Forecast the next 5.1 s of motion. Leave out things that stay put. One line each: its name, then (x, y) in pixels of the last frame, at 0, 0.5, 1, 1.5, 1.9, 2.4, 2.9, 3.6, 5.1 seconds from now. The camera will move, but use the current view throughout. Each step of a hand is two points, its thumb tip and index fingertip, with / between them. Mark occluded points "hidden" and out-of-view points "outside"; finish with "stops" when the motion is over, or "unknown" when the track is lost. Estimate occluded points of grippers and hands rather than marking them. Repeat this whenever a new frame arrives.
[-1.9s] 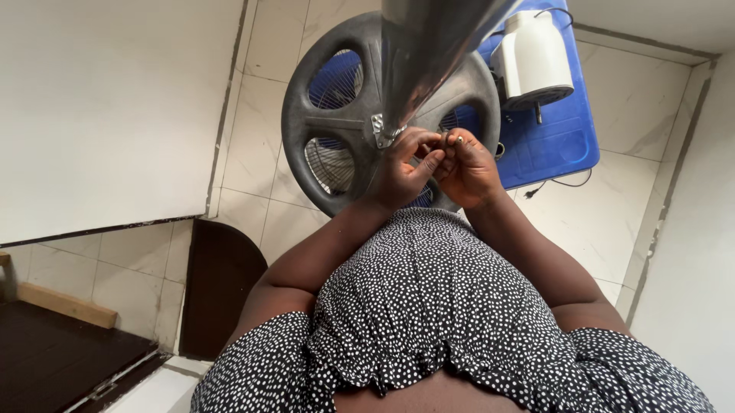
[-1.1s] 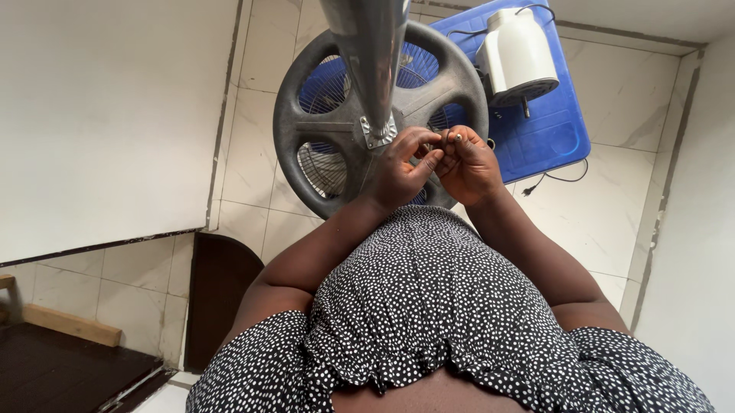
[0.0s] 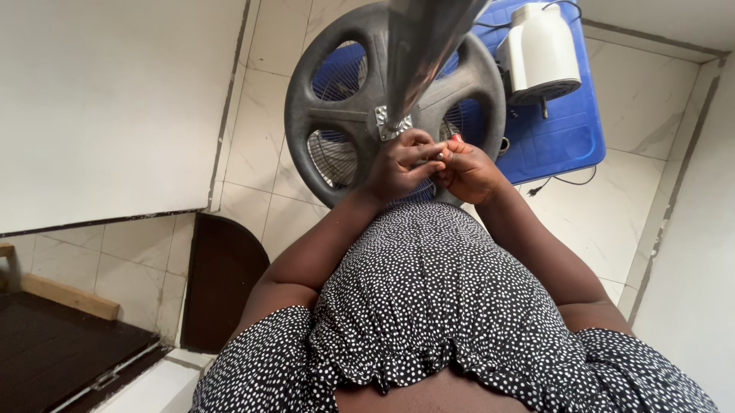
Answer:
small metal screw: (441, 155) (422, 152) (409, 143) (386, 137) hidden hidden hidden hidden hidden
left hand: (440, 168)/(444, 147) (421, 157)/(421, 145) (382, 144)/(381, 141) (385, 147)/(379, 136) (385, 148)/(380, 131) (384, 144)/(381, 134) stops
right hand: (446, 148)/(436, 153) (424, 156)/(424, 148) (409, 148)/(411, 140) (394, 140)/(391, 130) (388, 139)/(387, 132) (389, 140)/(387, 133) (389, 139)/(388, 134) (389, 140)/(390, 135) (479, 153)/(482, 139)

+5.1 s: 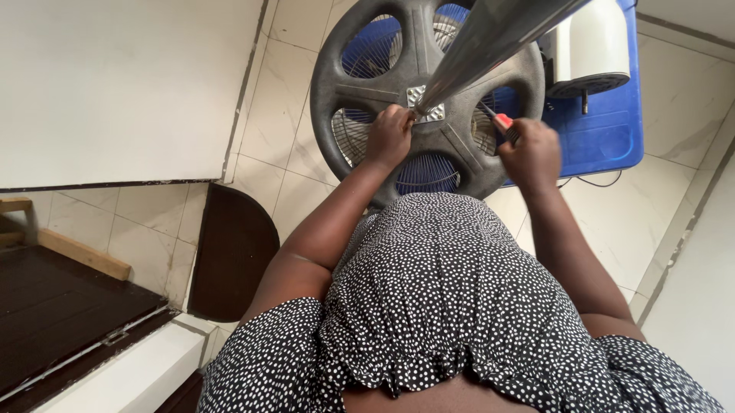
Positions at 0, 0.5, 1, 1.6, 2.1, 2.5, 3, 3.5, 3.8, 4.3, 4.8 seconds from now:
red and white handled screwdriver: (503, 123) (483, 129) (446, 121) (449, 120) (447, 120) (446, 120) (445, 120) (434, 118) (434, 121) (426, 119) (432, 123)
right hand: (509, 142)/(513, 128) (508, 123)/(525, 109) (451, 126)/(465, 108) (456, 125)/(473, 105) (454, 123)/(469, 105) (453, 123)/(467, 104) (452, 123)/(465, 104) (445, 132)/(442, 107) (432, 140)/(452, 111) (438, 139)/(419, 124) (422, 143)/(465, 126)

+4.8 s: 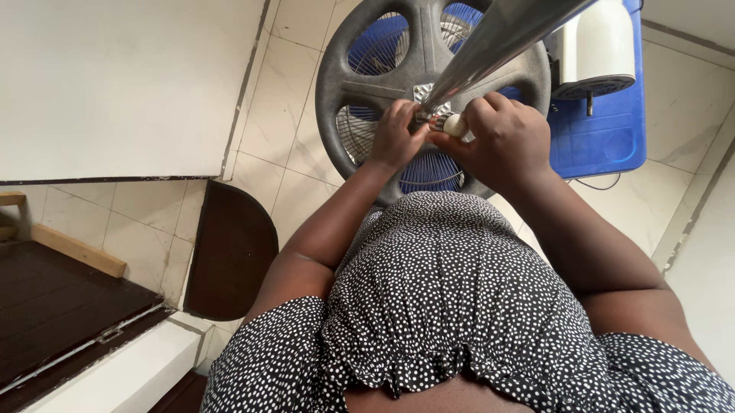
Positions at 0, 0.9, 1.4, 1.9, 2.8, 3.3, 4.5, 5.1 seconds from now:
left hand: (427, 128)/(417, 107) (432, 123)/(427, 122) (429, 122)/(429, 117) (429, 125)/(429, 120) (429, 122)/(425, 112) (431, 124)/(432, 116) (427, 124)/(432, 120) (426, 120)/(429, 112)
right hand: (430, 143)/(474, 126) (435, 148)/(443, 115) (434, 150)/(432, 113) (412, 127)/(440, 100) (417, 122)/(453, 89) (435, 134)/(439, 104) (438, 148)/(424, 122) (436, 157)/(433, 121)

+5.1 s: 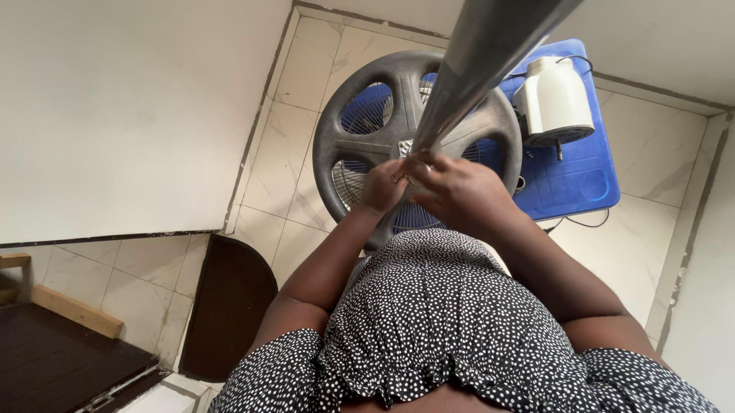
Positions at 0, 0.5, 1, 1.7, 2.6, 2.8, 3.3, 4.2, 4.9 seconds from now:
right hand: (414, 203)/(409, 173) (400, 181)/(427, 165) (413, 182)/(405, 155) (410, 183)/(414, 152) (418, 185)/(398, 171) (411, 187)/(397, 170) (408, 190)/(403, 172) stops

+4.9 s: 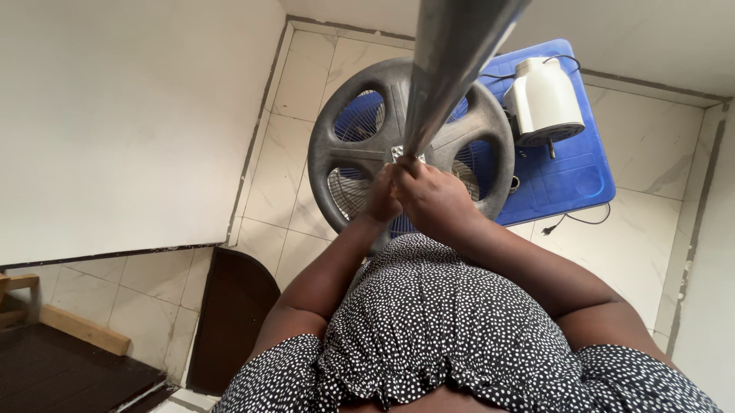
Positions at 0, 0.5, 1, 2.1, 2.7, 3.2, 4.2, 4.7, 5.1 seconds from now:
left hand: (414, 179)/(411, 168) (411, 168)/(401, 158) (413, 187)/(408, 164) (409, 179)/(411, 174) (413, 185)/(417, 180) (418, 190)/(417, 182) (407, 181)/(401, 170) (405, 181)/(395, 164) (409, 183)/(402, 173)
right hand: (398, 193)/(399, 175) (385, 203)/(375, 171) (381, 197)/(367, 176) (377, 173)/(372, 168) (391, 204)/(369, 194) (399, 197)/(387, 183) (405, 204)/(404, 189) (388, 192)/(395, 170) (392, 196)/(401, 170)

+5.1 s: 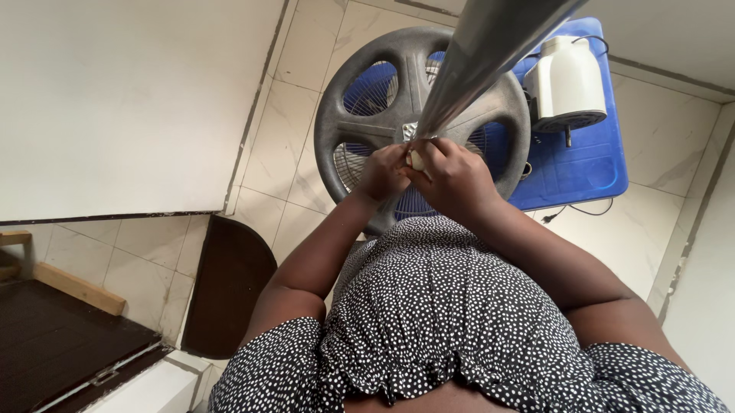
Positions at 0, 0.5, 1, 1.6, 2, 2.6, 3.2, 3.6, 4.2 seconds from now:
red and white handled screwdriver: (415, 158) (421, 159) (436, 165) (450, 160) (444, 163) (431, 175) (417, 164) (410, 170) (414, 165)
left hand: (419, 161)/(413, 150) (418, 161)/(417, 144) (414, 170)/(404, 141) (417, 168)/(405, 138) (417, 170)/(404, 137) (419, 163)/(414, 146) (425, 166)/(418, 157) (423, 164)/(421, 158) (411, 157)/(411, 150)
right hand: (404, 173)/(416, 146) (412, 176)/(419, 145) (426, 183)/(441, 153) (445, 173)/(469, 148) (442, 181)/(456, 152) (425, 194)/(426, 163) (426, 180)/(399, 165) (416, 185)/(392, 174) (412, 189)/(402, 168)

